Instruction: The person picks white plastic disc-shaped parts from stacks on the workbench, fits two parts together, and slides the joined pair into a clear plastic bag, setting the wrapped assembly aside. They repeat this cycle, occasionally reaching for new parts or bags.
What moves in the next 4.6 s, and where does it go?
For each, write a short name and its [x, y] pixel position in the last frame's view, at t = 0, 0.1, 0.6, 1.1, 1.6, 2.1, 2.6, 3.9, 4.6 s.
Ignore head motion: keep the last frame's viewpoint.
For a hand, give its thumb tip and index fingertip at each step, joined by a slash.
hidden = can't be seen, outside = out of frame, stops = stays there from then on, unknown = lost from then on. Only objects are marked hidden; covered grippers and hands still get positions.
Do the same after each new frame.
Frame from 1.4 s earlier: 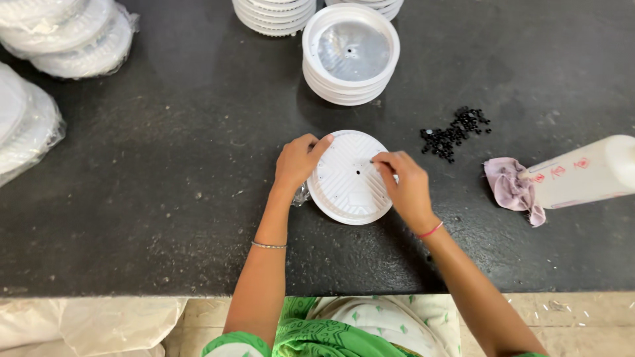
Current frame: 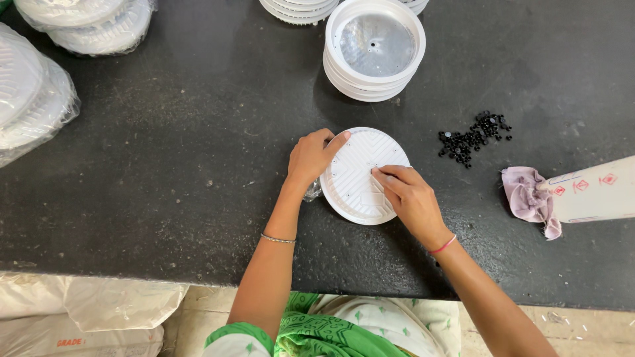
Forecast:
white plastic disc: [365, 176] [366, 175] [367, 176] [372, 176] [383, 19] [377, 36] [379, 38] hidden hidden
crumpled clear plastic wrapper: [313, 190] [313, 190] [313, 190] [313, 190] [313, 190] [314, 136] [99, 219] hidden hidden
open white woven sack: [124, 303] [124, 303] [124, 303] [124, 303] [124, 303] [124, 303] [124, 303] [134, 295] [174, 325]
left hand: [346, 134]/[335, 149] [347, 134]/[335, 148] [349, 136]/[339, 145] [337, 130]/[342, 130] [302, 118]/[274, 93] [303, 146]/[294, 117] [81, 231]/[81, 220] [209, 294]/[199, 292] [199, 306]/[177, 310]
right hand: [383, 188]/[373, 172] [384, 189]/[373, 172] [399, 190]/[381, 172] [428, 180]/[414, 174] [395, 67]/[396, 49] [379, 80]/[373, 66] [352, 191]/[346, 175] [275, 300]/[261, 285] [246, 277]/[254, 280]

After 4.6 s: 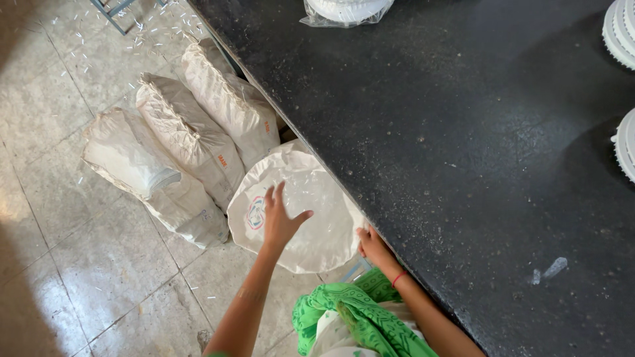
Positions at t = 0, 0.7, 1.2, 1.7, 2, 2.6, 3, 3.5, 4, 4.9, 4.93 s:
open white woven sack: [296, 210] [277, 277] [253, 258] [252, 261] [265, 258] [281, 256] [295, 212] [298, 184] [279, 163] stops
left hand: [309, 213]/[294, 202] [320, 227]/[303, 222] [297, 251]/[283, 245] [362, 252]/[354, 244] [321, 240]/[311, 230] [251, 191]/[243, 183] [271, 143]/[267, 136] [292, 131]/[271, 109] [309, 179]/[284, 161] outside outside
right hand: [353, 226]/[355, 234] [339, 308]/[338, 310] [337, 272]/[332, 275] [337, 321]/[334, 323] [340, 292]/[338, 292] [344, 275]/[341, 273] [346, 260]/[346, 247] [340, 246]/[342, 227] [360, 273]/[351, 261] [500, 228]/[495, 220] [500, 228]/[495, 220]

